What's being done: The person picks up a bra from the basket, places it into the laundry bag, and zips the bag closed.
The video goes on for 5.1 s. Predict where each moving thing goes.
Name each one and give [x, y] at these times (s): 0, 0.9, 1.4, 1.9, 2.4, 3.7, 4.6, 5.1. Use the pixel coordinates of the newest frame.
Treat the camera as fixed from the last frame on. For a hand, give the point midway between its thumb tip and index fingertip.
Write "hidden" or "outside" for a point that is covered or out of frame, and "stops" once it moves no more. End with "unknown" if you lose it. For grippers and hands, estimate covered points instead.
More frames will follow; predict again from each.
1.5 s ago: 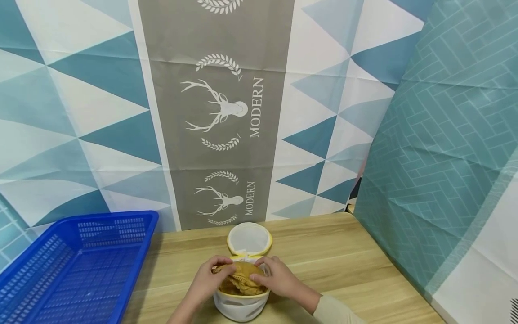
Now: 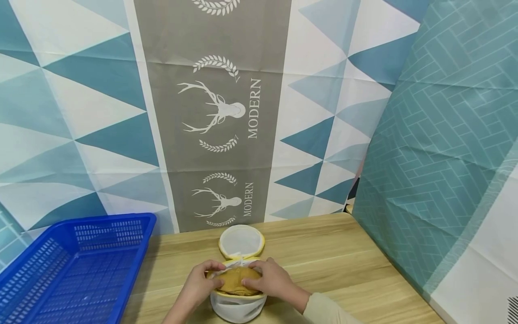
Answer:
left hand: [218, 279] [212, 279] [211, 280] [215, 285] [209, 286] [230, 285] [231, 289] [232, 290]
right hand: [239, 278] [238, 283] [237, 284] [235, 280] [231, 283] [247, 277] [256, 260] [247, 257]

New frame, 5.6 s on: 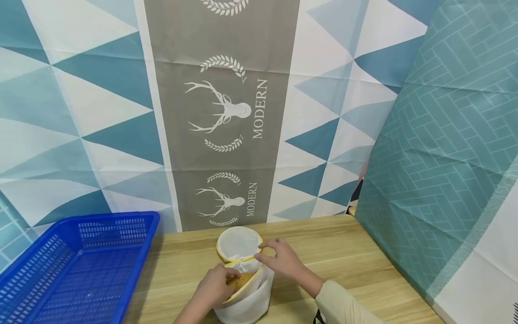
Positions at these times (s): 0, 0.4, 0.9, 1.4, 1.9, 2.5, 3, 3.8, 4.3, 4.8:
white mesh laundry bag with yellow trim: [244, 293] [243, 295] [241, 296] [241, 294] [239, 292] [240, 287] [241, 283] stops
left hand: [234, 287] [235, 287] [228, 285] [218, 295] [215, 268] [214, 269] [208, 272] [200, 249] [204, 255] [213, 257]
right hand: [250, 258] [242, 279] [239, 283] [240, 284] [244, 283] [248, 268] [258, 261] [263, 247] [261, 254] [258, 250]

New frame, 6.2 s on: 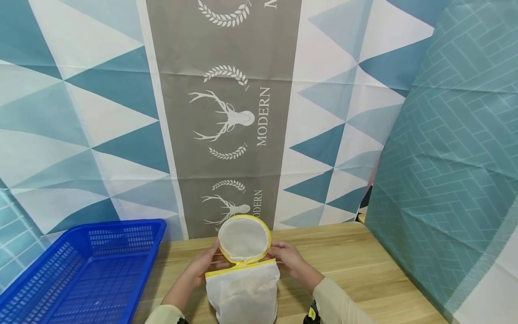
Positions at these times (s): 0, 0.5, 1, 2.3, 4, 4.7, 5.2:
left hand: [216, 248] [218, 249] [220, 255] [224, 258] [232, 257] stops
right hand: [262, 249] [262, 253] [264, 256] [246, 254] [239, 254] [238, 259] [239, 259]

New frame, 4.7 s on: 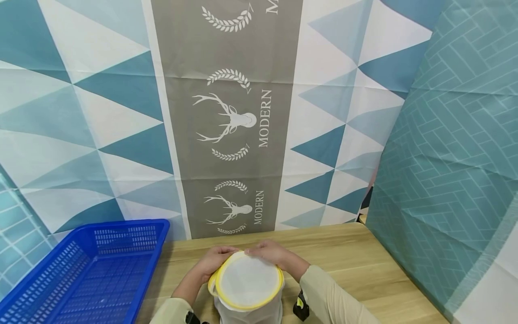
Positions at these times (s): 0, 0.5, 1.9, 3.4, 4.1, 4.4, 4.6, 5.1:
left hand: [233, 255] [233, 255] [234, 253] [229, 255] [228, 250] [228, 247] stops
right hand: [240, 258] [241, 258] [237, 253] [242, 252] [242, 254] [242, 251] [242, 247] [239, 248]

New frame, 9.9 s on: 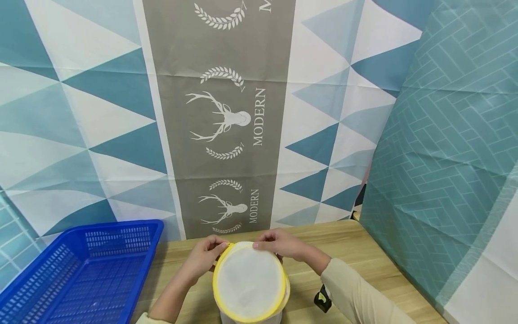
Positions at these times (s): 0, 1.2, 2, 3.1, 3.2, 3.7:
right hand: [249, 251] [235, 250] [237, 249] [240, 246] stops

